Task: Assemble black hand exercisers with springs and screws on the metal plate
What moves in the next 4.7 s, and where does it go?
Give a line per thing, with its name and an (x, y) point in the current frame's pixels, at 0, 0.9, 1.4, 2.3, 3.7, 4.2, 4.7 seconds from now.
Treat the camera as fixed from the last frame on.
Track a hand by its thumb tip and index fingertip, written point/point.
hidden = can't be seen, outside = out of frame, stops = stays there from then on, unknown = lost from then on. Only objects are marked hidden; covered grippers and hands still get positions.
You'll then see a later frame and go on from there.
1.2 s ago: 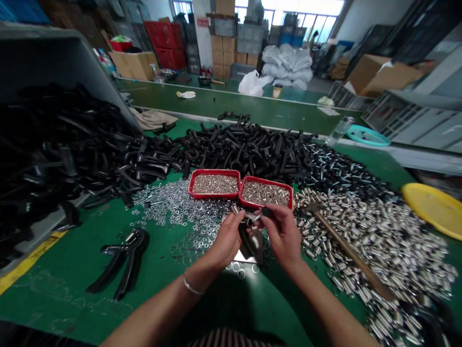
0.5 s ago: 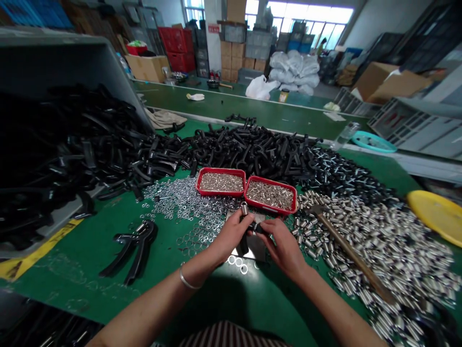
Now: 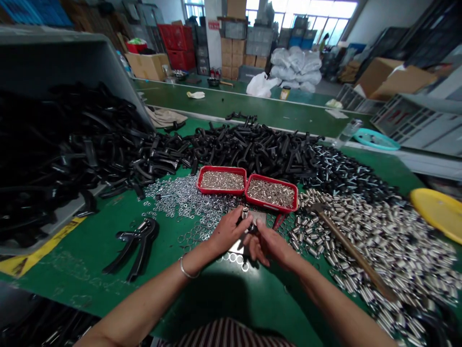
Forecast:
wooden-handled hammer: (348, 249) (348, 249) (348, 249) (337, 234) (289, 237) (290, 235) (306, 261)
black exerciser handle with spring: (247, 231) (246, 233) (256, 228) (244, 226) (250, 230) (245, 225) (259, 239)
left hand: (252, 217)/(250, 221) (247, 219)/(248, 221) (260, 225)/(258, 225) (266, 191)/(267, 192) (258, 235)/(257, 216) (254, 237)/(249, 211) (229, 191)/(231, 182)
right hand: (257, 223)/(251, 245) (254, 231)/(255, 236) (264, 235)/(262, 229) (335, 231)/(336, 230) (294, 245)/(288, 241) (288, 235)/(286, 226) (269, 240)/(271, 232)

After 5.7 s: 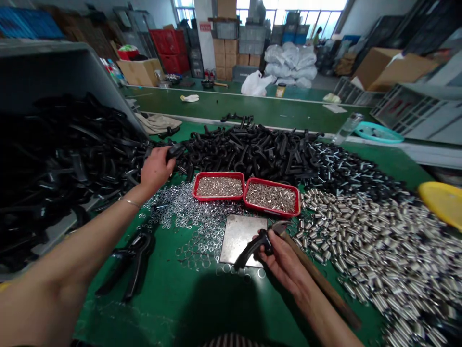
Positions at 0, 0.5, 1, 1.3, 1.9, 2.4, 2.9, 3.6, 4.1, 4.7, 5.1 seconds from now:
wooden-handled hammer: (310, 268) (310, 268) (310, 268) (310, 268) (310, 268) (310, 268) (310, 268) (310, 268) (310, 268) (303, 259) (298, 253)
black exerciser handle with spring: (253, 249) (249, 268) (266, 262) (270, 274) (266, 266) (256, 273) (236, 257) stops
curved black exerciser handle: (172, 153) (230, 252) (251, 248) (244, 260) (247, 246) (250, 261) (236, 238) (236, 238) (236, 238) (236, 238) (241, 234)
left hand: (180, 161)/(178, 162) (241, 237)/(244, 232) (258, 254)/(256, 247) (252, 237)/(257, 239) (255, 235)/(257, 231) (260, 282)/(246, 253) (260, 202)/(258, 205) (259, 191)/(260, 192) (230, 225)/(231, 222) (232, 218)/(238, 211) (233, 223)/(238, 217)
right hand: (268, 232)/(262, 234) (254, 262)/(247, 254) (269, 248)/(260, 251) (275, 242)/(270, 247) (269, 237)/(266, 243) (252, 261)/(248, 263) (270, 201)/(270, 201) (274, 189)/(272, 189) (264, 234)/(264, 237) (258, 232)/(259, 234) (258, 230)/(259, 232)

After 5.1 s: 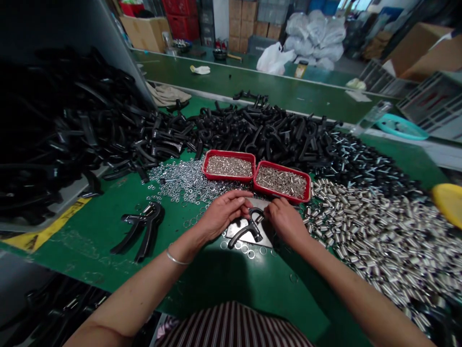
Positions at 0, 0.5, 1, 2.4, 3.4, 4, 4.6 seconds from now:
wooden-handled hammer: (303, 237) (298, 229) (294, 229) (351, 246) stops
red-handled screwdriver: hidden hidden hidden (285, 215) (269, 197) (250, 194) (277, 196)
black exerciser handle with spring: (244, 232) (246, 231) (251, 230) (256, 235) (243, 223) stops
curved black exerciser handle: (249, 213) (250, 213) (252, 211) (273, 232) (257, 228) (257, 230) (258, 226)
left hand: (246, 199)/(251, 195) (251, 214)/(248, 217) (256, 218)/(252, 221) (259, 233)/(252, 213) (248, 223)/(245, 209) (247, 225)/(245, 210) (248, 228)/(246, 210)
right hand: (266, 211)/(267, 213) (294, 231)/(302, 231) (292, 232)/(291, 232) (300, 217)/(302, 224) (264, 197)/(266, 197) (248, 192)/(249, 195) (271, 199)/(272, 201)

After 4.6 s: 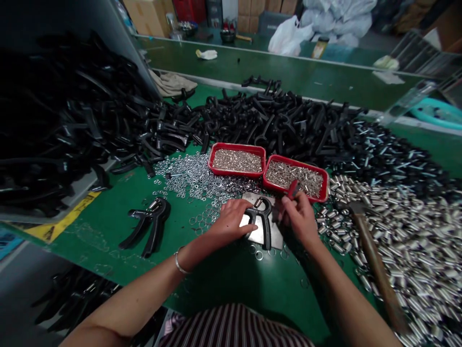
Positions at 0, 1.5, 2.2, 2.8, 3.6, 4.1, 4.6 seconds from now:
wooden-handled hammer: (372, 258) (372, 258) (372, 258) (372, 258) (372, 258) (372, 258) (399, 239)
red-handled screwdriver: (290, 196) hidden hidden (301, 217) stops
left hand: (256, 228)/(254, 208) (262, 213)/(257, 211) (256, 215)/(260, 213) (228, 159)/(228, 160) (242, 199)/(244, 198) (236, 202)/(238, 200) (248, 200)/(251, 200)
right hand: (282, 198)/(284, 199) (252, 156)/(249, 155) (253, 156)/(250, 158) (265, 213)/(266, 214) (261, 213)/(262, 215) (310, 218)/(307, 208) (382, 240)/(389, 233)

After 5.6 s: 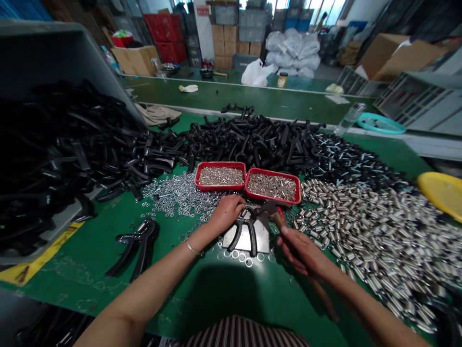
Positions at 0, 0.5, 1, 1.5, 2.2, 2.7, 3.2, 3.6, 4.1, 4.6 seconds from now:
wooden-handled hammer: (290, 245) (292, 243) (289, 235) (270, 209) (268, 214) (305, 222) (340, 229) (364, 252) stops
black exerciser handle with spring: (237, 233) (238, 232) (237, 235) (239, 225) (240, 230) (128, 243) (126, 246) stops
curved black exerciser handle: (253, 234) (253, 234) (254, 235) (253, 233) (255, 235) (143, 243) (144, 252) stops
silver metal spring: hidden hidden hidden hidden hidden hidden hidden (301, 255) (298, 254) (259, 230)
left hand: (244, 205)/(245, 206) (246, 205)/(247, 207) (247, 212)/(248, 209) (245, 226)/(240, 220) (243, 235)/(236, 230) (133, 244)/(129, 243) (171, 212)/(170, 211) (191, 215)/(192, 216) (203, 210)/(204, 210) (255, 224)/(255, 220)
right hand: (283, 227)/(278, 242) (286, 227)/(278, 239) (284, 226)/(277, 236) (266, 208)/(267, 222) (266, 216)/(271, 228) unknown

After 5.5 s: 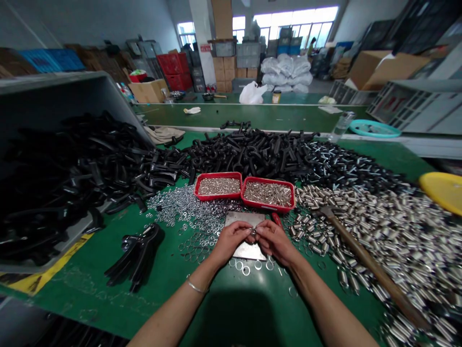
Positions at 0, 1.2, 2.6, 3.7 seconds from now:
silver metal spring: (254, 232) (263, 221) (245, 220) (240, 209)
black exerciser handle: hidden hidden (240, 251) (243, 230)
right hand: (260, 228)/(261, 230) (261, 224)/(262, 219) (279, 259)/(279, 258) (249, 222)/(252, 224)

